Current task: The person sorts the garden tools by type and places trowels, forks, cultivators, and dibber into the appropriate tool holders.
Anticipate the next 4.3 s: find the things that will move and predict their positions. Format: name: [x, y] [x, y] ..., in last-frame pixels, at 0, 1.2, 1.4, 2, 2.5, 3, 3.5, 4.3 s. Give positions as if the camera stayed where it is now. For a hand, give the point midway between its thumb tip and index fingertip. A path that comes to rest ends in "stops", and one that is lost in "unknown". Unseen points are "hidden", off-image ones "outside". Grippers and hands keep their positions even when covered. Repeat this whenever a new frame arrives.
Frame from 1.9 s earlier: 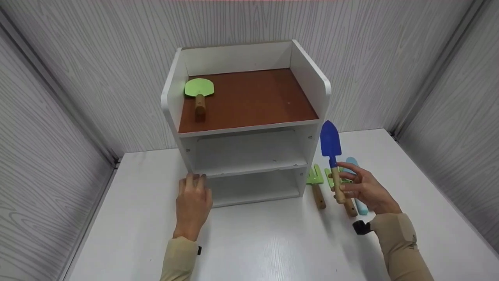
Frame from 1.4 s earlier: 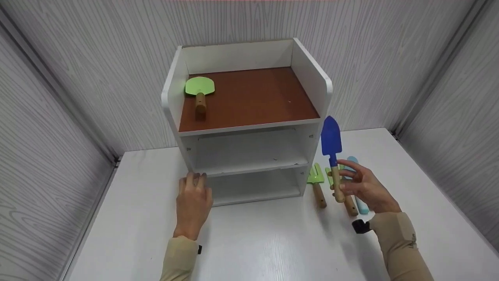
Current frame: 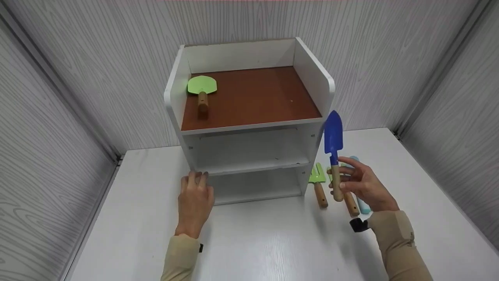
dark blue trowel with wooden handle: [334, 156] [311, 156] [307, 154] [295, 153] [284, 150] [279, 141] [276, 137] [267, 126]
right hand: [333, 169] [312, 167] [309, 166] [301, 166] [290, 163] [285, 154] [281, 148] [273, 134]

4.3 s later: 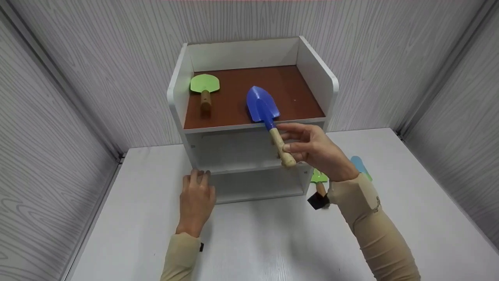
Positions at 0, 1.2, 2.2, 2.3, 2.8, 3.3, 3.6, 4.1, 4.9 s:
dark blue trowel with wooden handle: [270, 125] [260, 103] [250, 88] [250, 86] [247, 88] [248, 88] [248, 88] [246, 87] [246, 84]
right hand: [276, 133] [265, 108] [250, 89] [249, 88] [247, 89] [245, 88] [243, 89] [247, 86] [249, 87]

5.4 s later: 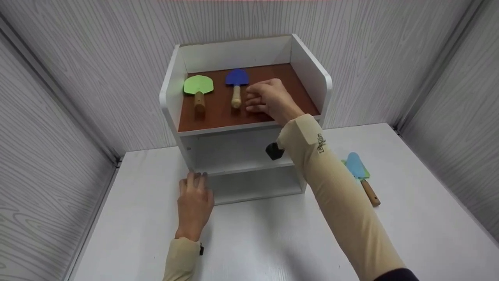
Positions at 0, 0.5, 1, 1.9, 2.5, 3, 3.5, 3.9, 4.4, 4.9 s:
right hand: [243, 87] [253, 88] [265, 96] [284, 112] [296, 124] [307, 133] [312, 138] [321, 142] [331, 145] [338, 151]

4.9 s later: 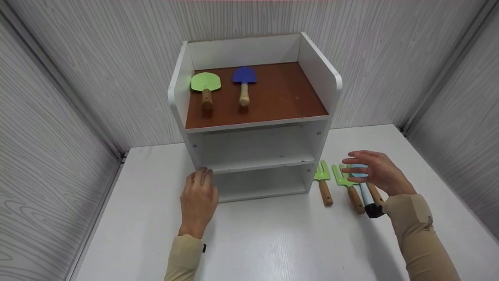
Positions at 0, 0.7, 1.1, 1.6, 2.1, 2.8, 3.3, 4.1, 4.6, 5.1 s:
right hand: [345, 151] [354, 157] [361, 162] [365, 167] [367, 173] [369, 176] [364, 181] [359, 188] [361, 184] [362, 183]

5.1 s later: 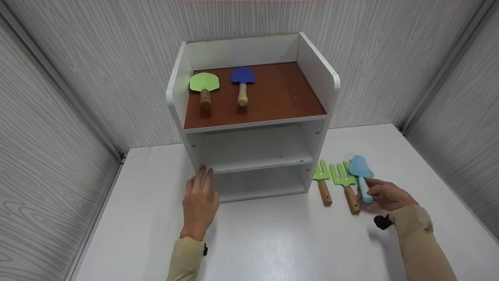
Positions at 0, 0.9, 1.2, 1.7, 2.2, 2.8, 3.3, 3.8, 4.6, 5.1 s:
light blue trowel: [362, 179] [356, 176] [355, 173] [349, 172] [346, 170] [344, 169] [346, 165] [345, 164] [338, 160] [337, 159]
right hand: [362, 183] [357, 183] [356, 183] [350, 185] [347, 183] [346, 184] [346, 181] [346, 180] [339, 178] [339, 176]

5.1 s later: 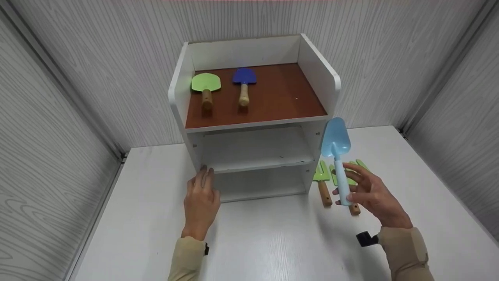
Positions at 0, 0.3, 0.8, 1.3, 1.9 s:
light blue trowel: [338, 160] [337, 160] [321, 153] [314, 149] [310, 141]
right hand: [339, 177] [338, 177] [324, 171] [319, 168] [314, 161]

